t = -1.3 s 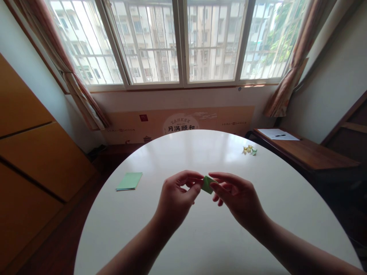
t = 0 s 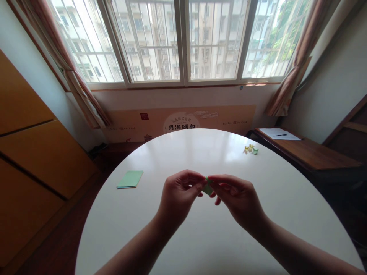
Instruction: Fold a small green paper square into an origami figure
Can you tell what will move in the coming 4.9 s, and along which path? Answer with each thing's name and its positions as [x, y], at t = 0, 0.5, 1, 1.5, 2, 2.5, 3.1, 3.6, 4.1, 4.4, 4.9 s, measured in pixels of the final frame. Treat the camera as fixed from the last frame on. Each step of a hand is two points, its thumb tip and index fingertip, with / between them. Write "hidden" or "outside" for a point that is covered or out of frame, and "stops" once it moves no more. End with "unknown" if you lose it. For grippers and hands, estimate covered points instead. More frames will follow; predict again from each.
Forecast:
small folded green paper: [208, 187] [208, 188] [208, 190] [208, 191] [208, 191] [208, 187] [210, 198] [211, 194] [212, 195] [209, 189] [213, 195]
left hand: [206, 183]/[206, 183] [207, 183]/[207, 183] [209, 183]/[206, 178] [205, 188]/[205, 183] [206, 187]/[209, 183] [206, 183]/[206, 182] [211, 191]/[207, 200] [208, 188]/[207, 198] [208, 189]/[208, 199] [205, 183]/[205, 193] [209, 188]/[209, 199]
right hand: [211, 186]/[208, 181] [212, 186]/[208, 182] [213, 188]/[208, 185] [210, 189]/[207, 183] [210, 186]/[209, 189] [209, 186]/[211, 189] [208, 191]/[213, 197] [212, 188]/[215, 189] [214, 188]/[216, 189] [218, 175]/[219, 179] [213, 188]/[217, 190]

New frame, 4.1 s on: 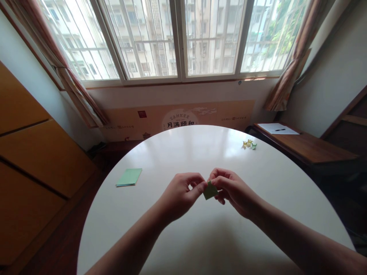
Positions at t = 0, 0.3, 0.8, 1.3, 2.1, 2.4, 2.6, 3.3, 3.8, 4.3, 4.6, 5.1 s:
small folded green paper: [210, 190] [207, 184] [211, 190] [210, 190] [206, 176] [201, 174] [203, 173] [201, 175] [205, 176] [206, 179] [204, 185] [201, 186]
left hand: [206, 184]/[206, 194] [203, 179]/[202, 188] [206, 184]/[207, 194] [206, 185]/[206, 195] [203, 181]/[203, 189] [202, 180]/[204, 187] [204, 179]/[204, 187] [199, 172]/[197, 179] [201, 176]/[201, 169] [204, 180]/[204, 180] [199, 184]/[202, 182] [202, 181]/[200, 173]
right hand: [212, 183]/[214, 184] [215, 170]/[216, 174] [211, 183]/[215, 185] [210, 183]/[213, 185] [208, 170]/[209, 178] [204, 175]/[203, 177] [205, 177]/[205, 182] [201, 181]/[201, 183] [205, 177]/[205, 181] [206, 178]/[204, 185] [208, 176]/[203, 186] [201, 183]/[202, 187]

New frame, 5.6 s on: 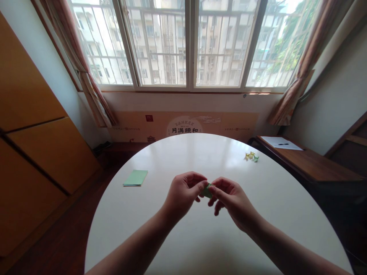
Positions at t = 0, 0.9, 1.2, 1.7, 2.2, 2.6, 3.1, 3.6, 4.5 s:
left hand: [209, 183]/[207, 183] [213, 189]/[212, 189] [212, 188]/[211, 190] [209, 185]/[210, 190] [208, 185]/[211, 190] [210, 188]/[210, 191] [208, 186]/[208, 192] stops
right hand: [208, 187]/[209, 191] [213, 186]/[213, 191] [212, 187]/[210, 193] [210, 188]/[209, 192] [210, 189]/[210, 193] [209, 189]/[210, 194] [209, 191]/[208, 193] stops

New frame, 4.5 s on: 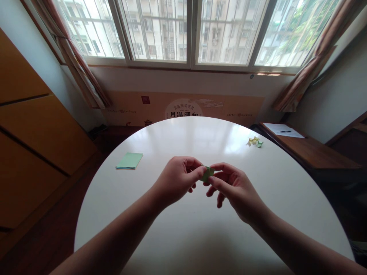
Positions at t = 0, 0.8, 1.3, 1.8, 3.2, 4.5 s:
small folded green paper: [207, 173] [207, 174] [207, 174] [209, 174] [214, 180] [211, 174]
left hand: [206, 171]/[206, 177] [207, 171]/[208, 177] [206, 173]/[208, 178] [207, 165]/[208, 176] [214, 178]/[210, 186] [213, 170]/[206, 178]
right hand: [208, 178]/[207, 174] [207, 180]/[208, 173] [208, 179]/[207, 174] [214, 171]/[213, 173] [216, 178]/[221, 181] [211, 175]/[216, 182]

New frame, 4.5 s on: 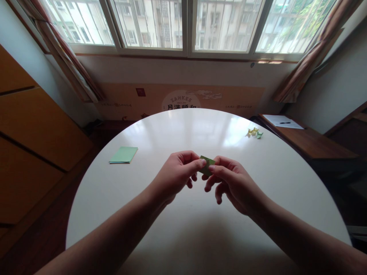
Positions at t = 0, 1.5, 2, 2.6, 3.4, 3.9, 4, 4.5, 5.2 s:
small folded green paper: [207, 166] [208, 167] [203, 160] [202, 162] [204, 171] [200, 170] [202, 170] [205, 168] [209, 170]
left hand: [209, 161]/[202, 171] [210, 163]/[207, 170] [207, 156]/[202, 164] [206, 158]/[202, 164] [202, 173]/[205, 175] [197, 172]/[201, 174] [197, 173]/[200, 174] [191, 165]/[193, 166] [204, 168]/[205, 174]
right hand: [207, 167]/[212, 174] [210, 175]/[215, 177] [210, 177]/[213, 175] [205, 168]/[210, 172] [206, 173]/[207, 175] [205, 173]/[203, 176] [206, 173]/[204, 176] [210, 169]/[208, 172] [212, 169]/[211, 169]

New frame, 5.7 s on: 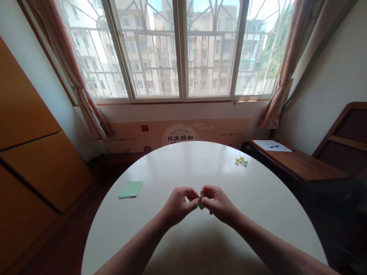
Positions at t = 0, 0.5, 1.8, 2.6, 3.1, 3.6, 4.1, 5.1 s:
small folded green paper: [201, 202] [202, 207] [197, 198] [192, 189] [192, 188] [192, 188] [191, 190] [199, 197]
left hand: [198, 201]/[200, 204] [199, 205]/[200, 210] [194, 198]/[193, 201] [191, 188]/[190, 191] [192, 186]/[189, 189] [192, 189]/[190, 191] [191, 189]/[189, 192] [198, 195]/[196, 192]
right hand: [202, 202]/[203, 203] [202, 205]/[203, 207] [202, 200]/[200, 201] [206, 187]/[203, 186] [204, 190]/[202, 186] [202, 188]/[203, 185] [201, 188]/[201, 183] [198, 190]/[198, 191]

